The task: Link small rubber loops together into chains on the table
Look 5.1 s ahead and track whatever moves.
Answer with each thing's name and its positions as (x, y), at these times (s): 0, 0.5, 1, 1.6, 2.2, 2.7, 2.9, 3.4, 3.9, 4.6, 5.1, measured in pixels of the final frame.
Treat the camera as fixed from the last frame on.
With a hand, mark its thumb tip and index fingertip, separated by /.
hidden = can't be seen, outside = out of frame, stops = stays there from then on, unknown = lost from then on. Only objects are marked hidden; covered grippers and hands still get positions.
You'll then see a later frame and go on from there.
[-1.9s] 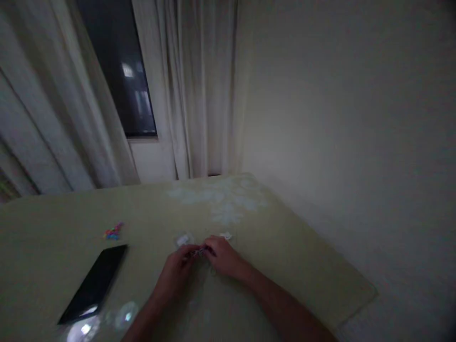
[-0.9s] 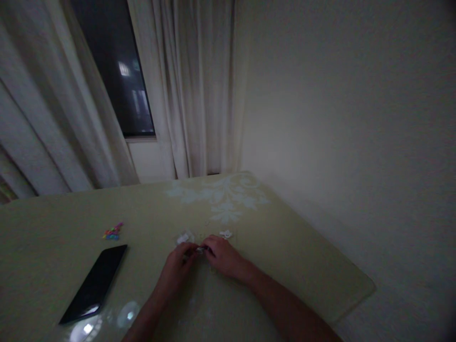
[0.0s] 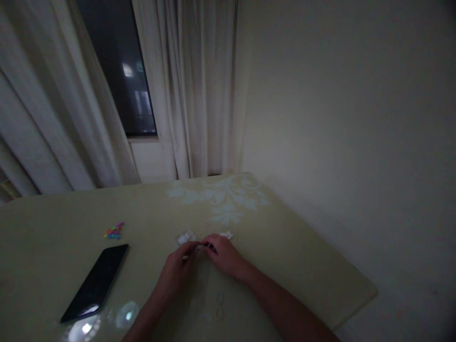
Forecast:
pile of pastel rubber loops: (201, 250) (202, 254) (200, 254) (214, 270) (217, 274) stops
yellow rubber loops: hidden hidden hidden hidden hidden hidden (219, 260) (209, 257) (207, 258) (202, 254) (205, 259)
left hand: (195, 254)/(201, 247) (200, 262)/(203, 257) (191, 256)/(196, 252) (209, 265)/(216, 261) (185, 253)/(187, 256) (191, 276)/(207, 271) (196, 271)/(204, 274) (203, 262)/(207, 265) (203, 260)/(209, 258) (199, 254)/(198, 254) (203, 259)/(204, 260)
right hand: (204, 249)/(200, 249) (203, 260)/(200, 253) (208, 243)/(202, 241) (211, 247)/(201, 248) (219, 257)/(210, 255) (220, 259)/(219, 257) (222, 261)/(220, 260) (210, 259)/(210, 258) (206, 257)/(206, 259) (220, 277)/(213, 276) (212, 256)/(212, 257)

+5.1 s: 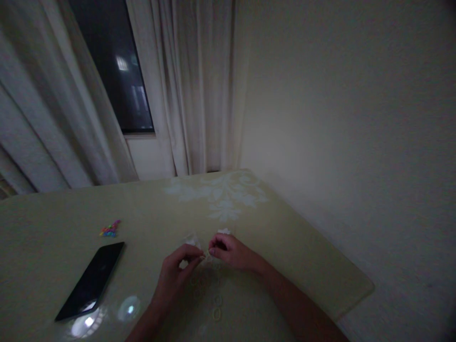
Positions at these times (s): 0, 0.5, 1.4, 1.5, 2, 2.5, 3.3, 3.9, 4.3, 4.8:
yellow rubber loops: (202, 256) (204, 257) (191, 246) (192, 246) (204, 261) (197, 254) (200, 257) (204, 256) (197, 254) (182, 243)
left hand: (200, 256)/(201, 256) (202, 258)/(207, 254) (192, 245)/(188, 247) (194, 247)/(191, 248) (203, 260)/(203, 261) (198, 255)/(199, 254) (198, 255)/(201, 255) (200, 259)/(205, 257) (195, 257)/(198, 252) (179, 244)/(184, 242)
right hand: (209, 252)/(209, 253) (204, 256)/(204, 256) (205, 282)/(200, 280) (205, 285)/(201, 281) (208, 255)/(209, 255) (204, 264)/(207, 261) (213, 275)/(211, 269) (209, 252)/(209, 253) (214, 253)/(214, 251) (213, 256)/(213, 255)

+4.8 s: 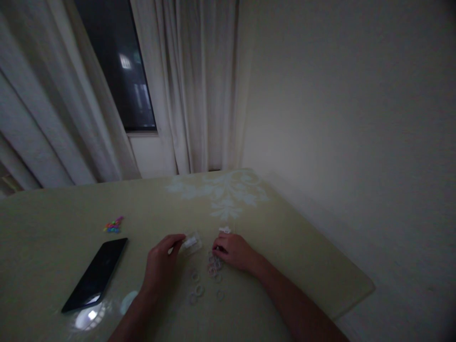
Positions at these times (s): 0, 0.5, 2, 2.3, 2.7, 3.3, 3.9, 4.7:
pink and purple rubber loops: hidden hidden (217, 257) (210, 250) (207, 251) (194, 240) (207, 253) (202, 249)
left hand: (181, 240)/(185, 239) (179, 254)/(187, 238) (199, 253)/(204, 252) (206, 253)/(211, 251) (205, 255)/(209, 252) (192, 243)/(192, 242) (205, 255)/(208, 250) (202, 249)/(203, 248)
right hand: (214, 253)/(214, 252) (213, 254)/(212, 252) (218, 261)/(216, 259) (208, 250)/(211, 249) (204, 252)/(206, 252) (190, 301)/(192, 293) (206, 253)/(207, 252) (218, 235)/(206, 246)

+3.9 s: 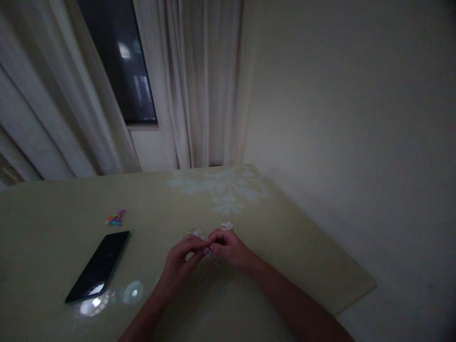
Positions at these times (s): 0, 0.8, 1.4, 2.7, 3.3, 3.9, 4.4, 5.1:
left hand: (207, 250)/(210, 245) (204, 244)/(205, 243) (204, 246)/(203, 246) (206, 245)/(200, 250) (202, 243)/(203, 242) (204, 243)/(200, 244) (204, 246)/(207, 244) (203, 246)/(207, 242)
right hand: (208, 248)/(209, 247) (220, 231)/(208, 241) (223, 223)/(207, 243) (211, 251)/(213, 248) (216, 248)/(215, 247) (219, 253)/(218, 251) (223, 257)/(223, 255) (213, 249)/(213, 247)

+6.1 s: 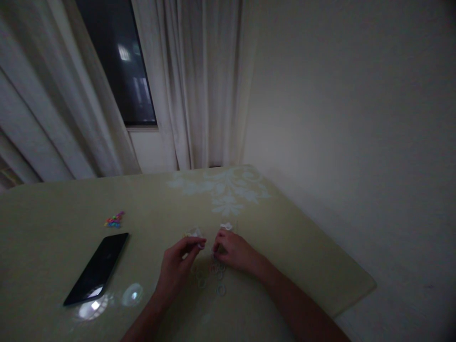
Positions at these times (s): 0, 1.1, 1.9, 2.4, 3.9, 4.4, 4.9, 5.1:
pink and purple rubber loops: (202, 245) (210, 254) (211, 250) (209, 251) (180, 232) (183, 231) stops
left hand: (200, 245)/(203, 242) (210, 253)/(210, 255) (208, 253)/(211, 251) (207, 251)/(211, 248) (182, 232)/(182, 229) (184, 231)/(184, 232) stops
right hand: (216, 255)/(214, 253) (213, 252)/(212, 250) (211, 250)/(211, 248) (212, 251)/(208, 249) (212, 240)/(213, 241) (212, 242)/(214, 242) stops

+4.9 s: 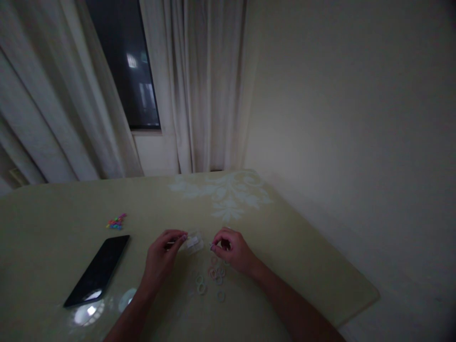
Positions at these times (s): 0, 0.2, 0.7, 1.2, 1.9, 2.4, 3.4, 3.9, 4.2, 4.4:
purple rubber loop: (213, 247) (212, 247) (212, 248) (212, 248) (212, 249) (214, 247) (222, 249) stops
right hand: (212, 248)/(213, 248) (212, 248)/(214, 248) (212, 249)/(213, 249) (212, 250)/(213, 250) (212, 251)/(213, 251) (214, 248)/(213, 249) (222, 250)/(222, 251) (224, 250)/(221, 251) (222, 248)/(217, 248) (222, 247)/(216, 248)

